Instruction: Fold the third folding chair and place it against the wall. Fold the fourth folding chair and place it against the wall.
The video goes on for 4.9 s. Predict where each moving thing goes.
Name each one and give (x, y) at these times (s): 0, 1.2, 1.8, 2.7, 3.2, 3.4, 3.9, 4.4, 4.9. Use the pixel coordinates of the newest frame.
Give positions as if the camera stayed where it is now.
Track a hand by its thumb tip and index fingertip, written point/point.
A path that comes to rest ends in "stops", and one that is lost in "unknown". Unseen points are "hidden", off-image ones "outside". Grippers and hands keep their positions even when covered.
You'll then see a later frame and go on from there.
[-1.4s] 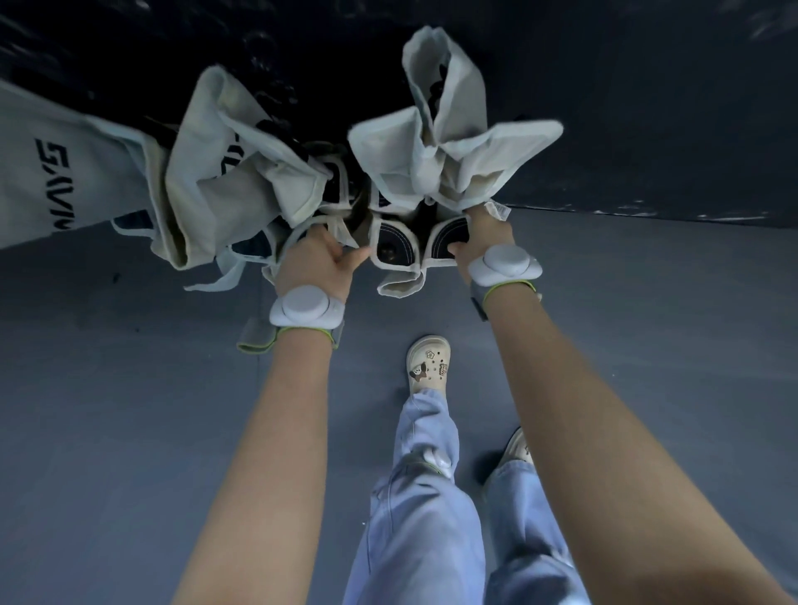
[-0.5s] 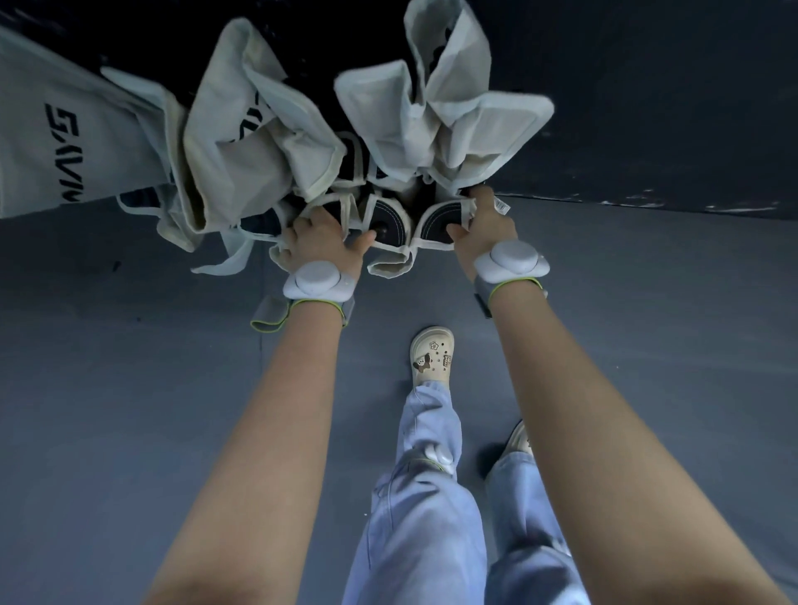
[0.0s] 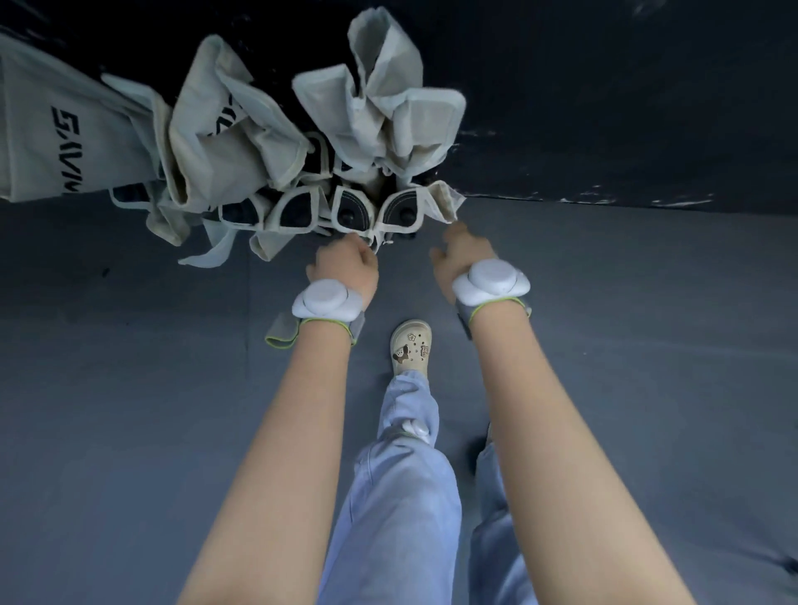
beige TAN LOOK folding chair: hidden hidden outside outside outside outside outside outside (696, 600)
left hand: (362, 249)/(363, 254) outside outside outside outside outside outside outside outside
right hand: (438, 247)/(451, 234) outside outside outside outside outside outside outside outside

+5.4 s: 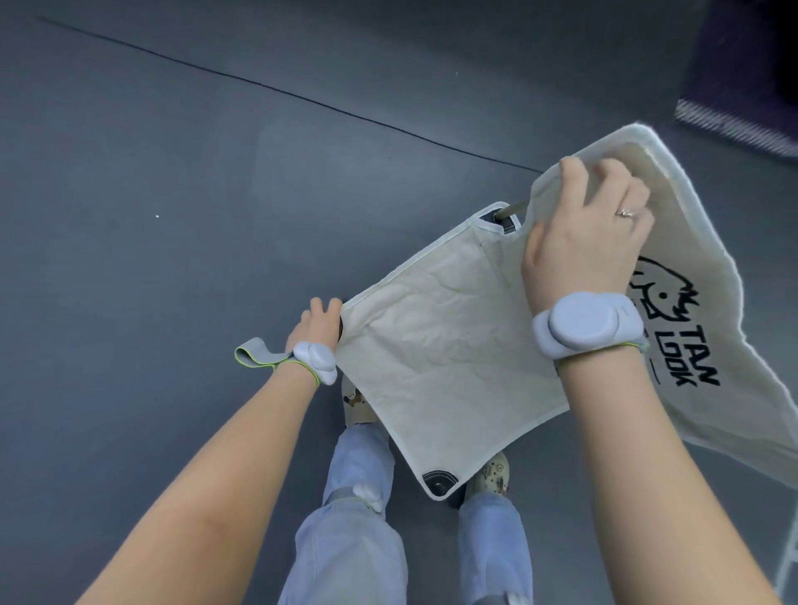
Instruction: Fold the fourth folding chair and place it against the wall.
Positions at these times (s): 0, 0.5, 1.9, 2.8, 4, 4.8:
beige TAN LOOK folding chair: (511, 318) (520, 316) (500, 334) (494, 335) (409, 128) outside
left hand: (318, 345)/(330, 315) (321, 331)/(313, 321) (468, 376)/(451, 353) (505, 322)/(539, 306) unknown
right hand: (562, 232)/(570, 180) (642, 171)/(628, 130) (593, 332)/(558, 320) (657, 425)/(646, 371) unknown

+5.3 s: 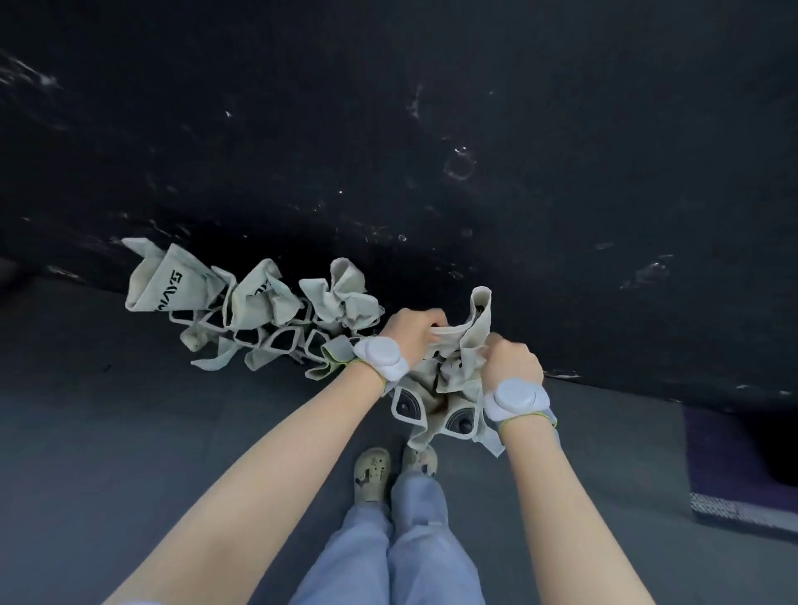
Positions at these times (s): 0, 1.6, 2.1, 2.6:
beige TAN LOOK folding chair: (449, 374) (422, 323) stops
left hand: (423, 335)/(440, 334) (393, 345)/(377, 323) (398, 348)/(383, 336) (395, 347)/(384, 342)
right hand: (503, 363)/(493, 350) (428, 361)/(448, 343) (429, 366)/(438, 341) (430, 362)/(439, 346)

